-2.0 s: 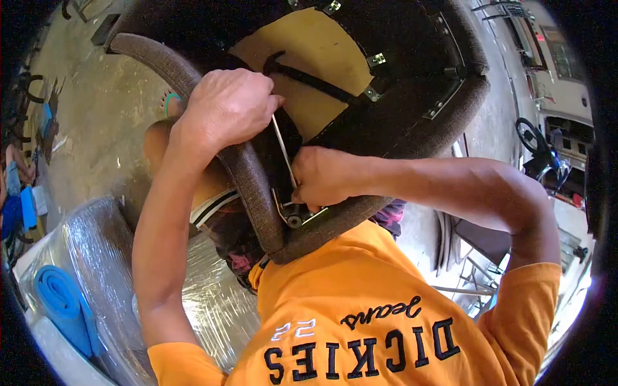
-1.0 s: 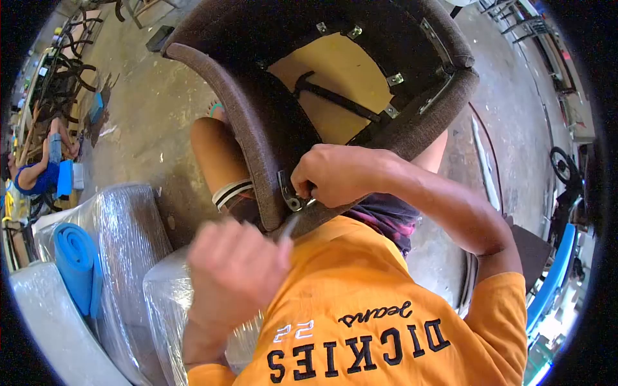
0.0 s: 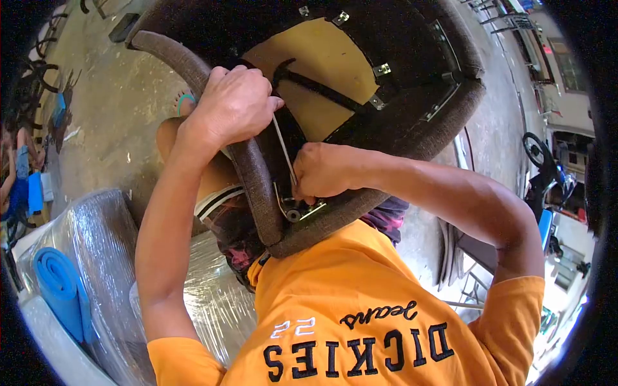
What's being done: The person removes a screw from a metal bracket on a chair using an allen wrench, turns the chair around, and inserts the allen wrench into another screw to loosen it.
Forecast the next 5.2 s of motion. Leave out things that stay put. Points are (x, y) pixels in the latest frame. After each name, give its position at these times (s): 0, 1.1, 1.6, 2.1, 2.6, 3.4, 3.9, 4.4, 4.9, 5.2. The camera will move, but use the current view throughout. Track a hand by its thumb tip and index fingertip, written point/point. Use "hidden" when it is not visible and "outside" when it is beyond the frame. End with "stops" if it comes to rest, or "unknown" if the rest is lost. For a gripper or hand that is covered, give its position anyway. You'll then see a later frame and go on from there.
long silver allen wrench: (284, 148) (311, 250) (294, 148) (290, 143) (282, 177) (288, 210) (282, 153) (282, 150) stops
left hand: (275, 100)/(256, 103) (314, 293)/(307, 299) (292, 103)/(268, 105) (287, 100)/(266, 104) (272, 156)/(249, 167) (272, 212)/(243, 233) (293, 102)/(268, 103) (283, 115)/(259, 112) (284, 104)/(258, 105) (279, 100)/(260, 102)
right hand: (307, 195)/(308, 199) (318, 203)/(305, 205) (307, 195)/(309, 187) (301, 195)/(308, 188) (309, 195)/(304, 194) (335, 216)/(328, 214) (308, 187)/(315, 189) (303, 186)/(312, 184) (302, 197)/(310, 195) (298, 197)/(313, 200)

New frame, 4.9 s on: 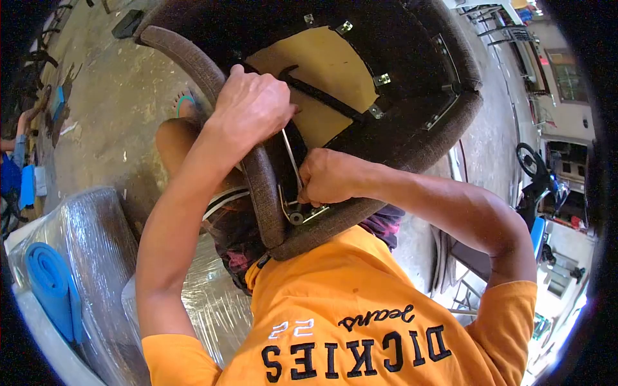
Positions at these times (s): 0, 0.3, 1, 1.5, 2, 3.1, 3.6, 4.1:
long silver allen wrench: (290, 152) (290, 151) (306, 210) (322, 264) (301, 143) (292, 148) (292, 148) (288, 152)
left hand: (291, 109)/(265, 108) (286, 105)/(266, 106) (319, 203)/(291, 219) (328, 282)/(311, 300) (314, 108)/(279, 108) (291, 108)/(272, 111) (294, 107)/(273, 111) (291, 112)/(271, 117)
right hand: (304, 201)/(313, 199) (301, 201)/(316, 204) (315, 203)/(301, 197) (341, 220)/(327, 220) (313, 194)/(314, 196) (302, 197)/(310, 191) (303, 197)/(311, 194) (301, 199)/(309, 196)

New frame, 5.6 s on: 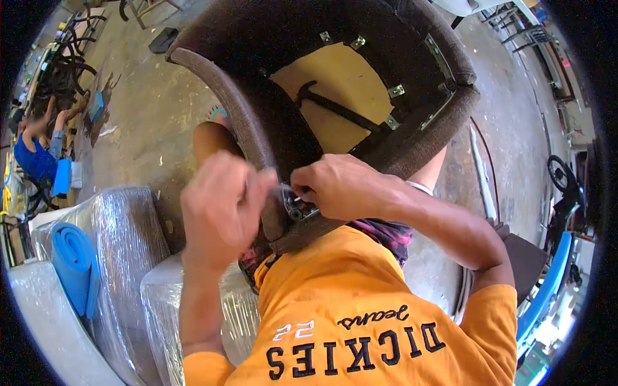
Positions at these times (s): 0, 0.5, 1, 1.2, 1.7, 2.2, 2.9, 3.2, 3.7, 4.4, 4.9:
long silver allen wrench: (282, 187) (295, 148) (294, 154) (288, 153) (302, 240) (289, 155) (293, 151) (294, 151) (293, 151) (302, 245) (304, 245)
left hand: (276, 176)/(247, 189) (299, 120)/(277, 117) (293, 124)/(274, 121) (290, 122)/(270, 126) (311, 279)/(293, 282) (286, 112)/(263, 122) (291, 112)/(275, 116) (292, 112)/(278, 115) (294, 114)/(279, 119) (312, 283)/(299, 280) (328, 283)/(293, 280)
right hand: (312, 197)/(308, 195) (306, 196)/(313, 198) (306, 201)/(314, 199) (303, 199)/(311, 198) (314, 203)/(303, 204) (314, 194)/(313, 192) (314, 196)/(311, 200) (313, 197)/(311, 200) (313, 194)/(311, 201) (314, 237)/(303, 212) (312, 238)/(306, 211)

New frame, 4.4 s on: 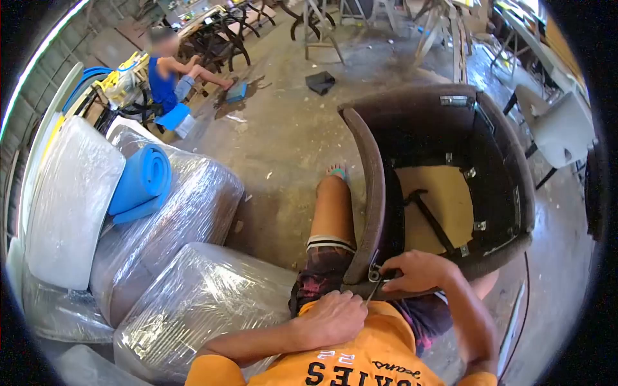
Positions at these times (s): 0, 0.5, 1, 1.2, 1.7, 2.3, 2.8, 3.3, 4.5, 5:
long silver allen wrench: (372, 293) (374, 293) (374, 290) (376, 293) hidden hidden (400, 255) (401, 217) (400, 234) (397, 236)
left hand: (360, 323)/(351, 317) (375, 326)/(349, 313) (365, 311)/(348, 300) (370, 304)/(354, 297) (523, 317)/(554, 313) (516, 272)/(526, 249) (363, 263)/(366, 253) (398, 206)/(397, 201) (413, 205)/(409, 202) (407, 207)/(405, 205)
right hand: (385, 291)/(385, 273) (383, 291)/(385, 274) (383, 292)/(390, 279) (384, 293)/(392, 280) (389, 294)/(396, 281) (390, 289)/(397, 279) (429, 258)/(435, 257) (411, 251)/(412, 257) (386, 277)/(394, 281) (384, 271)/(388, 275)

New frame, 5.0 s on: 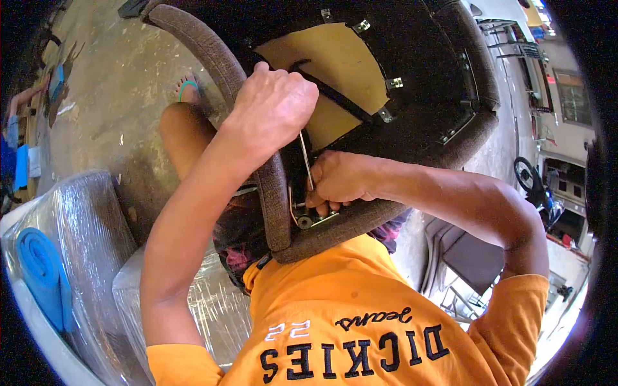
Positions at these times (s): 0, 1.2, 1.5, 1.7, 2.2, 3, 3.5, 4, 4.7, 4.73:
long silver allen wrench: (304, 152) (300, 156) (306, 156) (307, 154) (311, 175) (319, 212) (311, 159) stops
left hand: (299, 102)/(294, 101) (303, 102)/(280, 100) (312, 104)/(289, 101) (312, 103)/(291, 102) (334, 136)/(307, 138) (327, 215)/(289, 240) (320, 110)/(294, 118) (320, 109)/(296, 111) (320, 198)/(300, 213) (323, 227)/(304, 243)
right hand: (310, 207)/(319, 211) (303, 205)/(315, 212) (315, 202)/(329, 201) (312, 206)/(324, 208) (315, 206)/(323, 201) (342, 212)/(332, 210) (316, 197)/(321, 188) (316, 197)/(326, 190) (320, 208)/(312, 202) (322, 210)/(312, 204)

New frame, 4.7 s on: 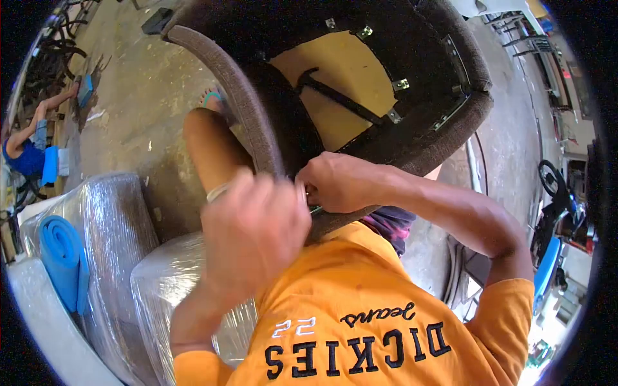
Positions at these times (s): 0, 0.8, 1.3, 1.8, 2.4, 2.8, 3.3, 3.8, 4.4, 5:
long silver allen wrench: (299, 150) (290, 150) (302, 144) (308, 151) (315, 249) (316, 243) (306, 246) (294, 232) (284, 170) (321, 140)
left hand: (299, 198)/(280, 210) (281, 120)/(260, 139) (299, 104)/(284, 103) (309, 109)/(296, 112) (320, 297)/(309, 292) (319, 290)/(303, 288) (300, 276)/(280, 282) (285, 251)/(265, 259) (273, 152)/(275, 160) (325, 100)/(306, 105)
right hand: (315, 196)/(308, 192) (324, 192)/(316, 189) (313, 187)/(318, 184) (318, 190)/(323, 191) (325, 204)/(311, 203) (326, 202)/(321, 202) (328, 204)/(329, 202) (328, 205)/(331, 203) (326, 198)/(327, 194) (327, 181)/(331, 181)

